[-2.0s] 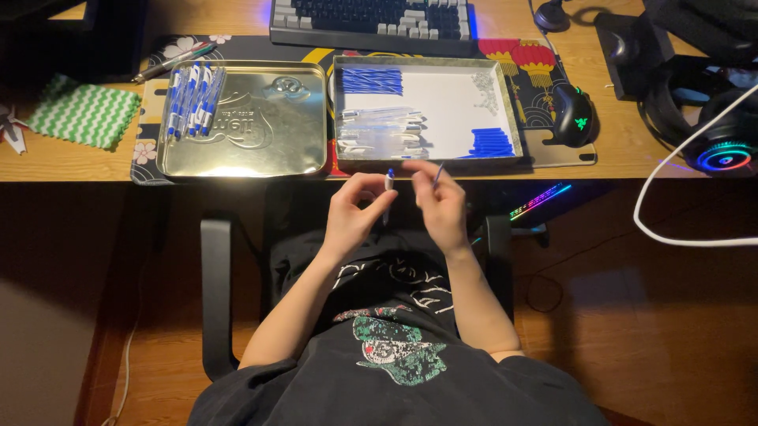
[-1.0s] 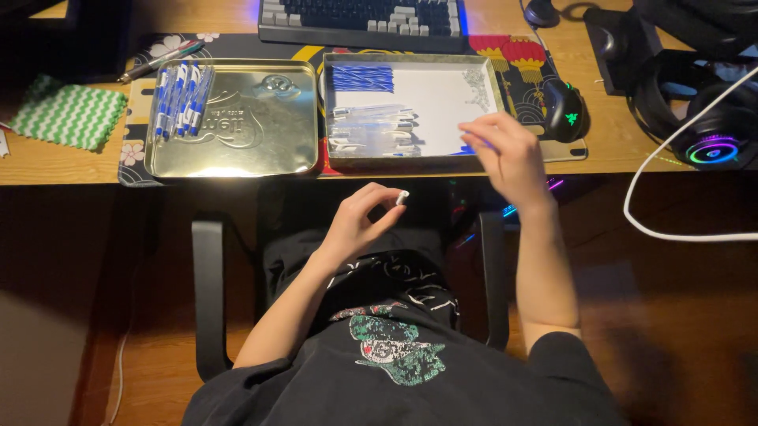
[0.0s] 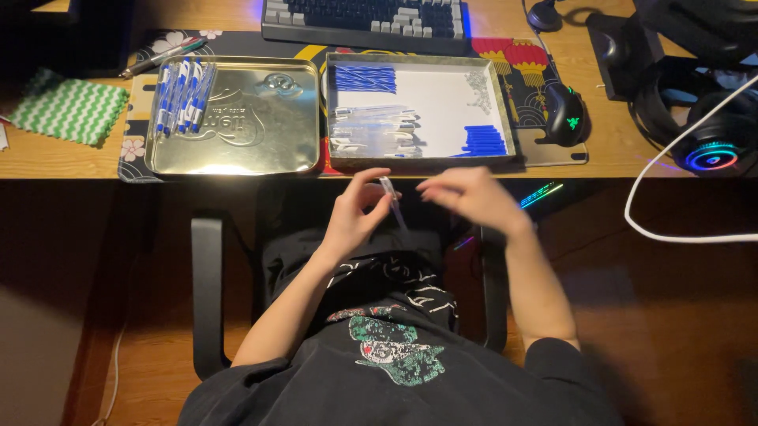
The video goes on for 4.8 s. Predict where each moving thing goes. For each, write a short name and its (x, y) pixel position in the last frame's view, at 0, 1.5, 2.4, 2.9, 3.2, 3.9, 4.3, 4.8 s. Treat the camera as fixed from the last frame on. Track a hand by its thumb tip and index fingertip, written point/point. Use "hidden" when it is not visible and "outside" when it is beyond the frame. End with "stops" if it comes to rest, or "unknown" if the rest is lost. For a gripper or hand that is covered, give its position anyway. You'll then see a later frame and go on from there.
clear pen with white clip: (393, 201) (429, 91) (372, 117) hidden hidden hidden hidden hidden
thin blue ink refill: hidden hidden hidden (464, 90) (478, 57) (411, 82) (358, 102) hidden
thin blue ink refill: hidden (421, 187) (380, 151) (384, 151) (387, 151) (381, 145) (371, 113) (360, 78)
left hand: (390, 198)/(387, 168) (401, 205)/(405, 205) (374, 181)/(378, 178) (375, 181)/(379, 180) (377, 181)/(382, 182) (372, 179)/(378, 177) (359, 172)/(368, 161) (368, 179)/(385, 184)
right hand: (426, 195)/(420, 190) (436, 114)/(426, 102) (391, 133)/(383, 127) (426, 98)/(420, 93) (475, 71)/(476, 73) (399, 136)/(387, 123) (365, 132)/(359, 129) (376, 70)/(375, 74)

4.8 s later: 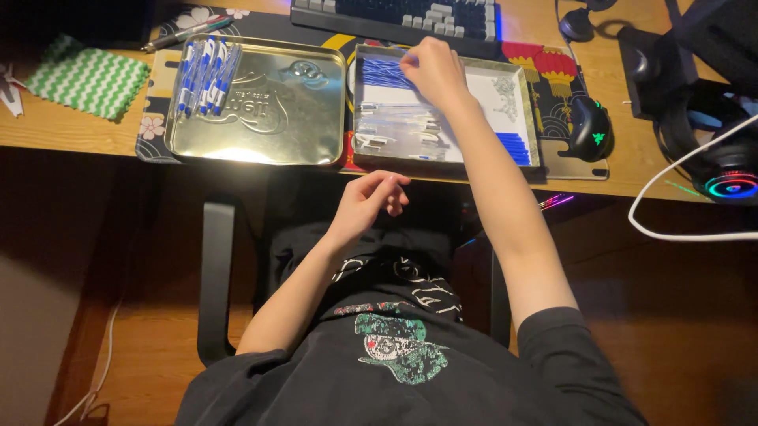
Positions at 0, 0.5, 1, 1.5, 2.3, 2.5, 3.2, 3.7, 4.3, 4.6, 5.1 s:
clear pen with white clip: (225, 80) (225, 80) (225, 80) (225, 80) (232, 77) (239, 82) (393, 179) (394, 180) (409, 186) (399, 179) (406, 193)
thin blue ink refill: hidden hidden hidden hidden (489, 159) (490, 162) (474, 187) (450, 199) (449, 208) (440, 206) (453, 196)
left hand: (394, 177)/(409, 183) (402, 183)/(415, 192) (404, 185)/(417, 193) (404, 186)/(417, 195) (227, 104)/(216, 99) (238, 99)/(225, 95) (399, 190)/(390, 176) (393, 177)/(395, 162) (396, 178)/(395, 167) (392, 175)/(390, 163) (405, 191)/(402, 181)
right hand: (406, 64)/(405, 68) (394, 82)/(398, 75) (405, 72)/(407, 76) (396, 83)/(402, 86) (488, 151)/(490, 147) (494, 164)/(488, 162) (472, 176)/(445, 174) (439, 188)/(418, 185) (430, 198)/(412, 184) (422, 198)/(408, 182) (438, 189)/(415, 187)

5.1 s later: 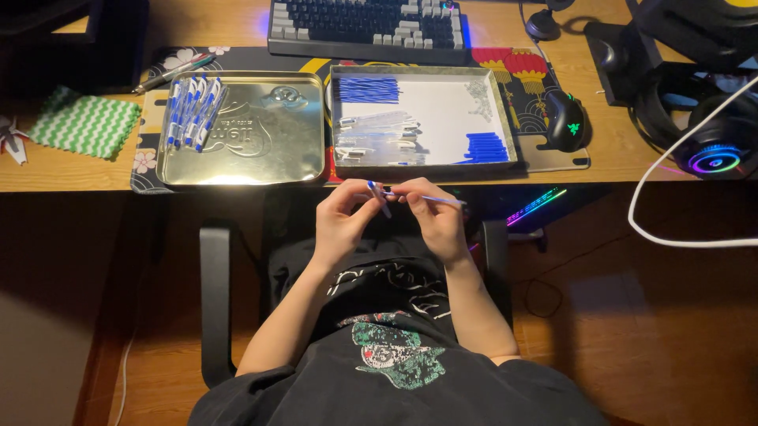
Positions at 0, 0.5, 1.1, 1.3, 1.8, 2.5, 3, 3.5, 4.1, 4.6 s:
clear pen with white clip: (380, 199) (385, 199) (398, 200) (400, 200) (409, 208) (408, 207) (401, 202) (404, 200) (429, 186) (404, 165)
thin blue ink refill: (426, 198) (452, 180) (444, 198) (447, 199) (513, 177) (509, 149) hidden hidden (487, 179) (453, 173)
blue pen plunger: hidden (383, 179) (404, 194) (408, 193) (476, 157) (479, 153) hidden hidden hidden hidden
left hand: (384, 199)/(380, 189) (391, 200)/(385, 191) (403, 207)/(400, 196) (404, 210)/(404, 198) (408, 217)/(410, 209) (406, 217)/(408, 208) (404, 212)/(404, 191) (389, 198)/(391, 184) (405, 213)/(408, 206) (410, 218)/(414, 212)
right hand: (410, 193)/(390, 193) (438, 177)/(416, 168) (407, 188)/(403, 181) (410, 186)/(405, 183) (477, 153)/(469, 151) (491, 155)/(488, 152) (464, 177)/(456, 173) (422, 218)/(414, 201) (433, 184)/(433, 174) (402, 182)/(405, 174)

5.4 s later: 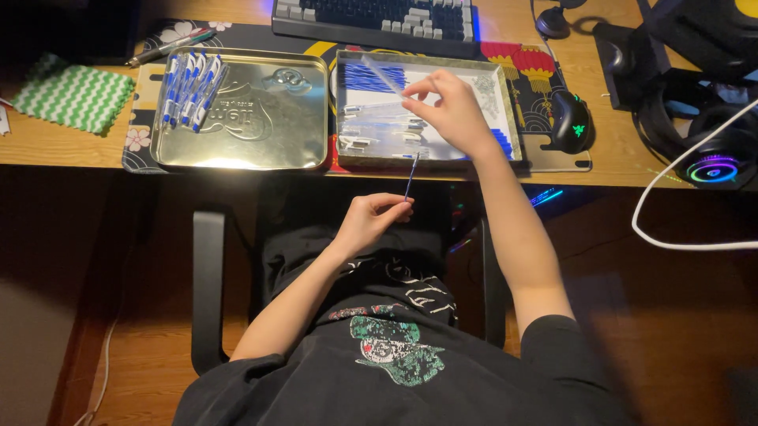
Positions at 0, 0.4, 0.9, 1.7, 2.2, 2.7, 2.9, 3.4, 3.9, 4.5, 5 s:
clear pen with white clip: (388, 82) (384, 114) hidden hidden hidden hidden hidden hidden hidden hidden hidden
thin blue ink refill: hidden hidden (425, 106) (522, 56) (490, 65) (425, 114) (374, 170) hidden hidden hidden hidden
thin blue ink refill: (411, 178) (409, 176) (385, 156) (391, 157) (392, 158) (375, 167) (338, 169) (378, 76) (362, 77) hidden hidden
left hand: (407, 207)/(412, 203) (406, 205)/(411, 201) (393, 193)/(398, 188) (395, 193)/(400, 192) (395, 194)/(401, 194) (383, 181)/(392, 177) (366, 179)/(376, 177) (343, 163)/(346, 145) (339, 161)/(345, 142) (324, 151)/(330, 132) (228, 112)/(217, 101)
right hand: (405, 101)/(402, 96) (392, 113)/(389, 110) (388, 127)/(377, 125) (489, 66)/(488, 66) (494, 78)/(495, 74) (400, 119)/(394, 118) (357, 172)/(345, 167) (396, 81)/(395, 87) (377, 80)/(383, 81) (490, 76)/(489, 91) (548, 109)/(551, 101)

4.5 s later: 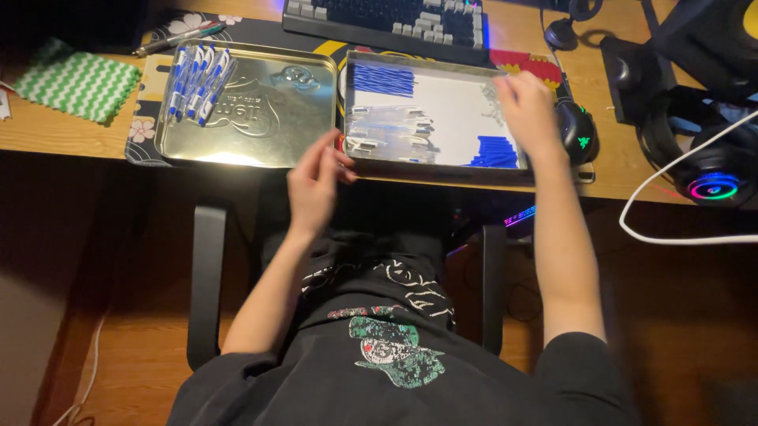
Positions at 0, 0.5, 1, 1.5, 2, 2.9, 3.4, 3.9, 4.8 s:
clear pen with white clip: (216, 89) (216, 89) (222, 81) (230, 89) (235, 75) (308, 161) (293, 167) (293, 161) (385, 189)
thin blue ink refill: hidden hidden hidden hidden hidden (573, 121) (570, 126) (573, 125) (521, 178)
black computer mouse with green logo: (576, 131) (575, 130) (575, 131) (569, 146) (569, 147) (586, 146) (585, 144) (587, 145) (594, 146)
left hand: (331, 150)/(337, 132) (232, 107)/(222, 95) (220, 105)/(214, 97) (232, 114)/(215, 102) (224, 102)/(216, 97) (275, 131)/(285, 135) (268, 132)/(283, 133) (284, 134)/(294, 128) (377, 173)/(377, 157)
right hand: (498, 82)/(497, 98) (554, 118)/(557, 110) (559, 125)/(562, 116) (549, 144)/(561, 131) (548, 147)/(559, 134) (572, 127)/(575, 120) (566, 133)/(577, 120) (571, 132)/(581, 123) (511, 158)/(483, 164)

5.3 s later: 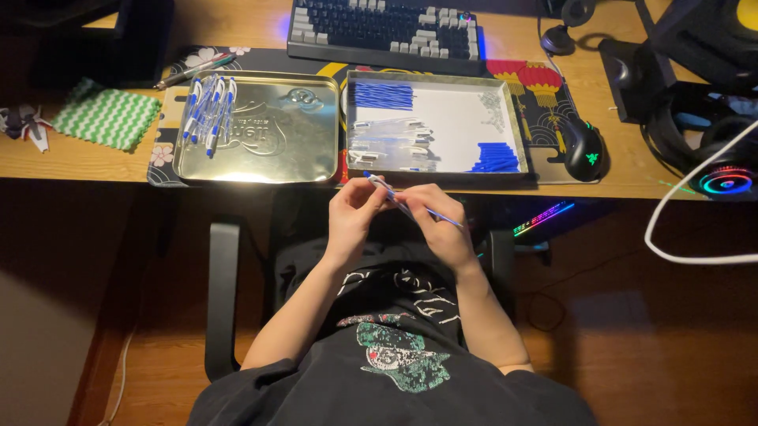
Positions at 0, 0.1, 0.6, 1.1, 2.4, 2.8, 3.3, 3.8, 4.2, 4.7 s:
clear pen with white clip: (388, 194) (389, 194) (396, 203) (399, 207) (416, 212) (419, 215) (411, 214) (432, 192) (437, 166) (484, 88)
thin blue ink refill: (434, 213) (428, 215) (441, 211) (458, 192) hidden hidden hidden hidden (471, 177) (519, 116)
thin blue ink refill: hidden hidden hidden hidden hidden hidden hidden hidden (411, 202) (430, 187)
blue pen plunger: hidden hidden hidden (391, 184) (503, 135) (495, 165) hidden hidden hidden hidden
left hand: (387, 187)/(384, 180) (386, 186)/(381, 179) (397, 202)/(393, 195) (403, 204)/(398, 193) (416, 220)/(419, 212) (420, 222)/(423, 215) (408, 213)/(410, 182) (397, 198)/(399, 185) (410, 207)/(414, 200) (411, 211)/(416, 211)
right hand: (408, 197)/(395, 198) (404, 200)/(393, 196) (414, 196)/(399, 201) (446, 183)/(421, 176) (506, 137)/(506, 133) (505, 169)/(501, 165) (434, 224)/(424, 217) (456, 192)/(452, 177) (425, 176)/(425, 167) (475, 98)/(463, 94)

